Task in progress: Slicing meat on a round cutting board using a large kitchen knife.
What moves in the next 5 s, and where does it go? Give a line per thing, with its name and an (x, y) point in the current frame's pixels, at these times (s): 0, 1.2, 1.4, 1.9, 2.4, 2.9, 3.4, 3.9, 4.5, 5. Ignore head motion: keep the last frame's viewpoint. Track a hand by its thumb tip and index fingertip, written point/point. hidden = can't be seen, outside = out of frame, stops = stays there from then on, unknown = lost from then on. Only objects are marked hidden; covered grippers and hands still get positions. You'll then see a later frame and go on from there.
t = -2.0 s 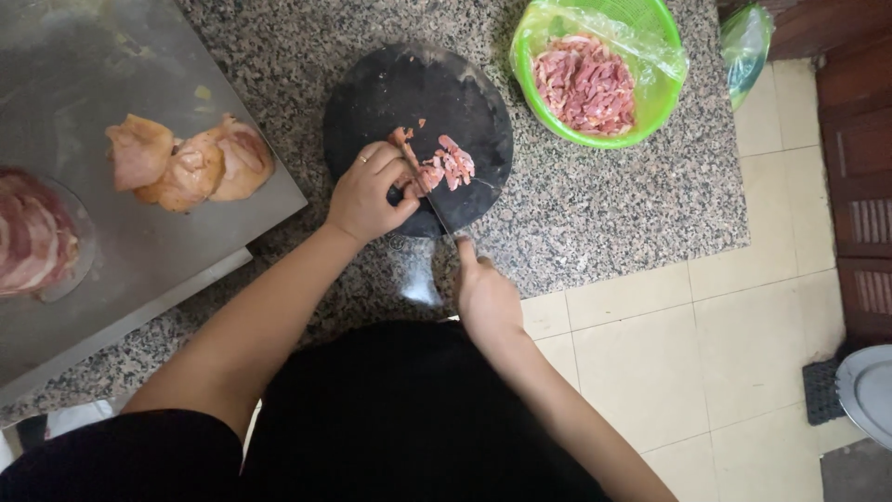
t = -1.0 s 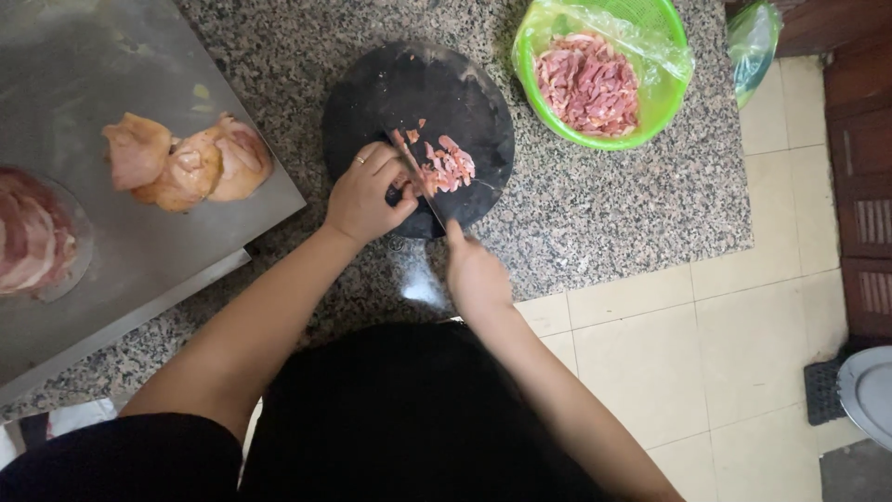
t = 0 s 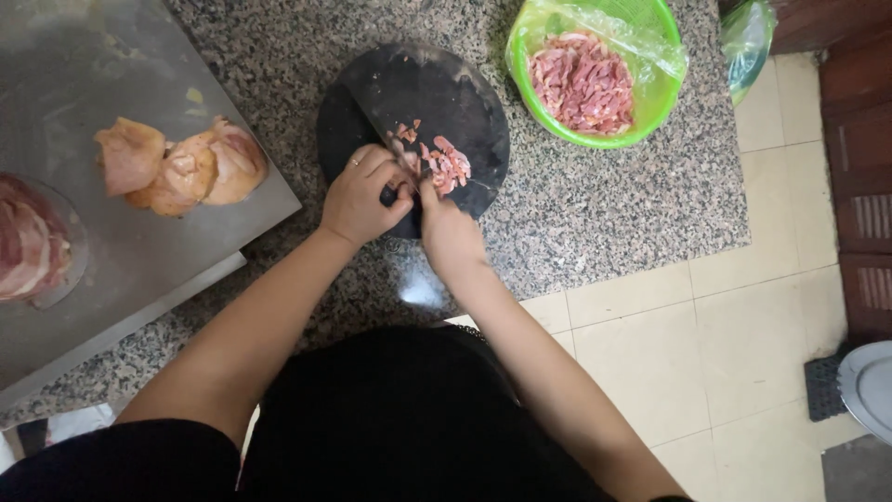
large kitchen knife with wooden handle: (396, 151) (435, 202) (430, 214) (422, 195) (432, 215) (425, 208) (413, 181) (480, 170) (434, 205) (428, 223)
left hand: (405, 190)/(399, 183) (401, 191)/(401, 180) (401, 194)/(397, 184) (402, 189)/(398, 179) (394, 174)/(390, 170) (391, 175)/(384, 169) (394, 176)/(386, 167) (437, 194)/(435, 192) (401, 182)/(402, 177) (398, 184)/(401, 180)
right hand: (439, 214)/(426, 186) (462, 257)/(460, 234) (456, 262)/(451, 238) (444, 247)/(443, 221) (448, 253)/(455, 247) (445, 252)/(446, 238) (437, 227)/(437, 201) (480, 215)/(486, 212) (447, 252)/(452, 245) (460, 275)/(454, 254)

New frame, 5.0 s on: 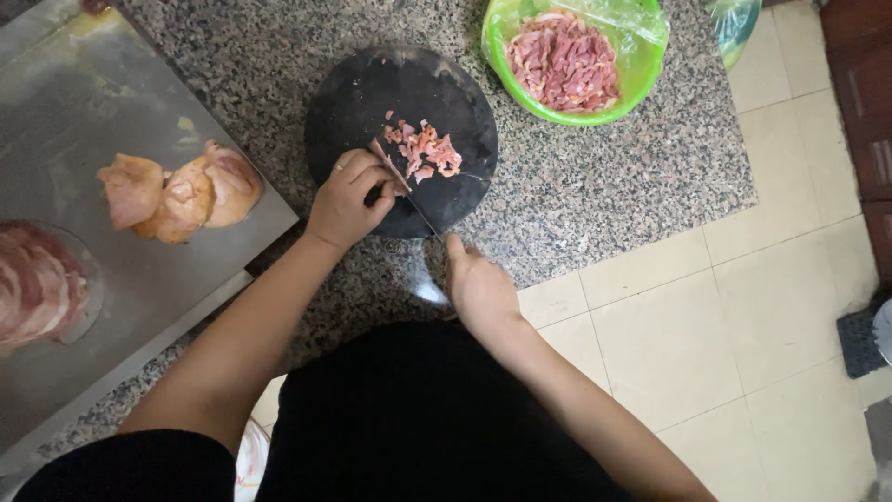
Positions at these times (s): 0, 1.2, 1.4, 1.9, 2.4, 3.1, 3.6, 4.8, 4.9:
large kitchen knife with wooden handle: (424, 219) (422, 215) (422, 213) (378, 155) (421, 204) (377, 163) (426, 190) (387, 175) (410, 193)
left hand: (389, 184)/(391, 180) (387, 187)/(384, 181) stops
right hand: (461, 267)/(454, 247) (454, 262)/(452, 245) (452, 263)/(448, 242) (413, 201)/(402, 184) (442, 247)/(446, 230) (412, 209)/(406, 189) (444, 233)/(449, 226) (429, 226)/(421, 209) (437, 236)/(440, 223)

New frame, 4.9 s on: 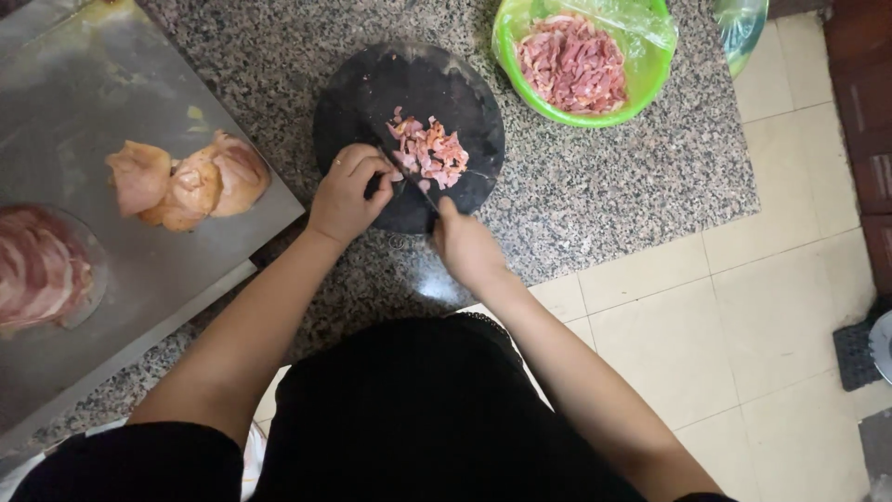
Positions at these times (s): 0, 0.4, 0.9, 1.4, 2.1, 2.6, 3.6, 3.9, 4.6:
large kitchen knife with wooden handle: (415, 185) (420, 207) (394, 178) (410, 181) (399, 182) (420, 192) (376, 159) (400, 185) (411, 208)
right hand: (442, 229)/(444, 216) (447, 247)/(447, 234) (430, 220)/(422, 201) (441, 225)/(440, 211) (432, 226)/(424, 207) (440, 236)/(443, 217) (408, 201)/(402, 177) (431, 232)/(430, 211) (436, 247)/(436, 235)

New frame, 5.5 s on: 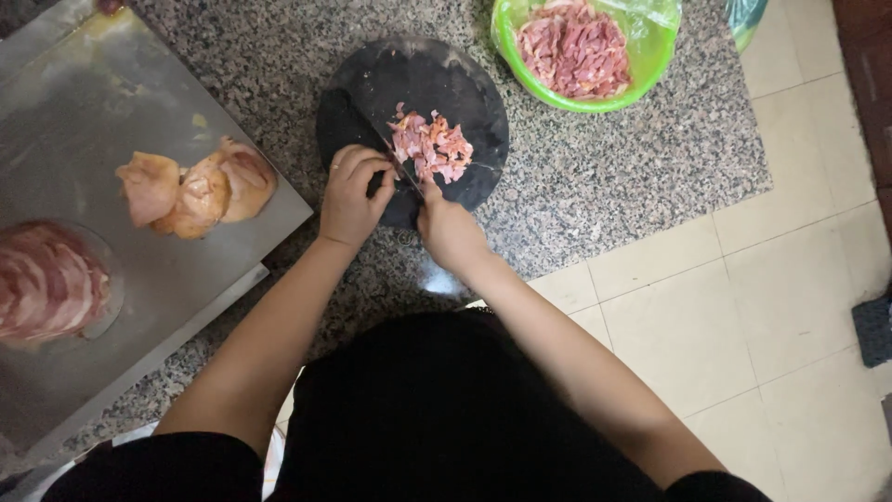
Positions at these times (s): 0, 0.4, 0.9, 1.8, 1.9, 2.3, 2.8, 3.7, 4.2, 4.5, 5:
large kitchen knife with wooden handle: (404, 170) (421, 195) (423, 199) (407, 179) (406, 175) (397, 158) (435, 158) (476, 180) (465, 198) (555, 152) (591, 99)
pink raw meat pieces: (429, 146) (430, 149) (430, 148) (430, 148) (430, 146) (429, 141) (420, 151) (414, 146) (434, 143) (537, 76) (602, 13)
left hand: (389, 169)/(388, 167) (391, 170)/(386, 168) (389, 170)/(387, 169) (385, 170)/(387, 170) (386, 170)/(388, 168) (387, 170)/(386, 172) (409, 205)/(386, 148) (423, 198)/(377, 106) (449, 181)/(398, 98) (545, 122)/(521, 28) (602, 35)/(603, 6)
right hand: (426, 215)/(427, 192) (439, 238)/(446, 231) (440, 240)/(447, 234) (421, 223)/(428, 207) (413, 217)/(421, 203) (411, 200)/(420, 175) (456, 213)/(471, 192) (497, 209)/(490, 224) (480, 216)/(474, 226) (557, 177)/(553, 187) (592, 100)/(580, 106)

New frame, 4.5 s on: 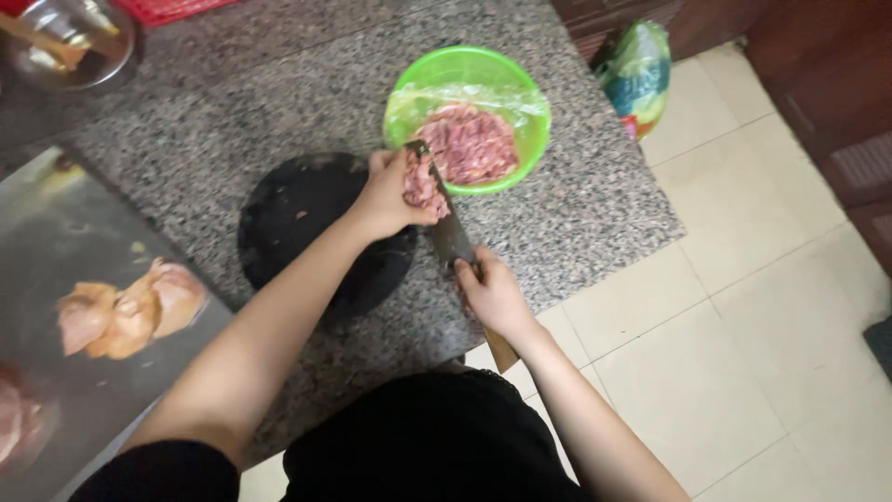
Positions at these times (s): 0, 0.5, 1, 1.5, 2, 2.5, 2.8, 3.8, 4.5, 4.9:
large kitchen knife with wooden handle: (453, 245) (479, 195) (524, 217) (435, 219) (221, 315) (113, 392) (75, 415) outside (27, 335) (255, 244)
pink raw meat pieces: (424, 185) (470, 129) hidden hidden hidden hidden hidden hidden hidden hidden
round stack of orange-skinned meat slices: hidden hidden hidden hidden outside outside outside outside outside (50, 294)
left hand: (440, 221)/(409, 149) (472, 145)/(475, 122) (469, 150)/(455, 133) (333, 221)/(341, 207) outside outside outside outside outside (24, 298)/(69, 277)
right hand: (457, 267)/(460, 276) (478, 197)/(474, 202) (538, 244)/(528, 247) (444, 248)/(444, 242) (240, 329)/(242, 325) (133, 403)/(134, 397) (102, 433)/(105, 419) outside (79, 363)/(72, 351) (282, 275)/(289, 266)

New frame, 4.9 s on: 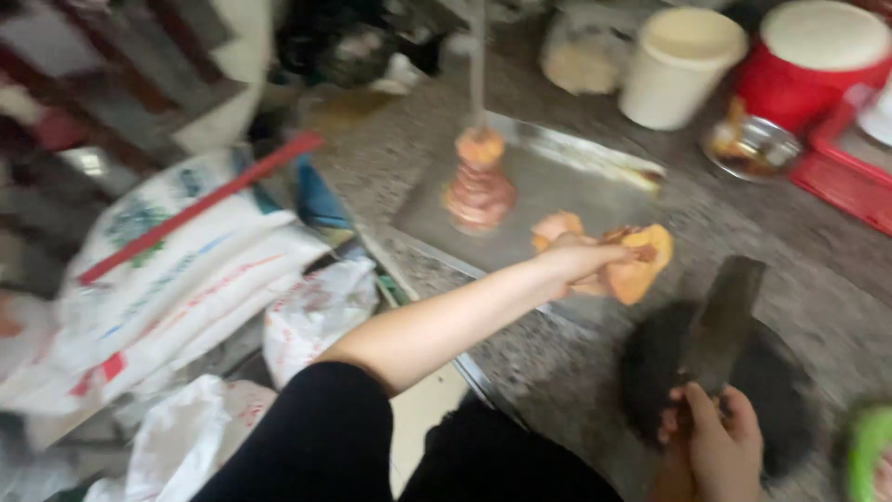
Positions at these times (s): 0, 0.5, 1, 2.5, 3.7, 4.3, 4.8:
large kitchen knife with wooden handle: (711, 356) outside outside (695, 458) (685, 427) (687, 462) (683, 440)
round stack of orange-skinned meat slices: (636, 262) (729, 394) (706, 403) (694, 411) (698, 402) stops
left hand: (633, 253)/(634, 260) (705, 409)/(731, 398) (687, 428)/(709, 392) (684, 426)/(696, 413) (685, 422)/(695, 411) (685, 414)/(690, 402) (679, 414)/(692, 402)
right hand: (699, 391)/(705, 391) outside outside outside/(695, 491) (669, 490)/(687, 458) outside/(686, 497) outside/(688, 470)

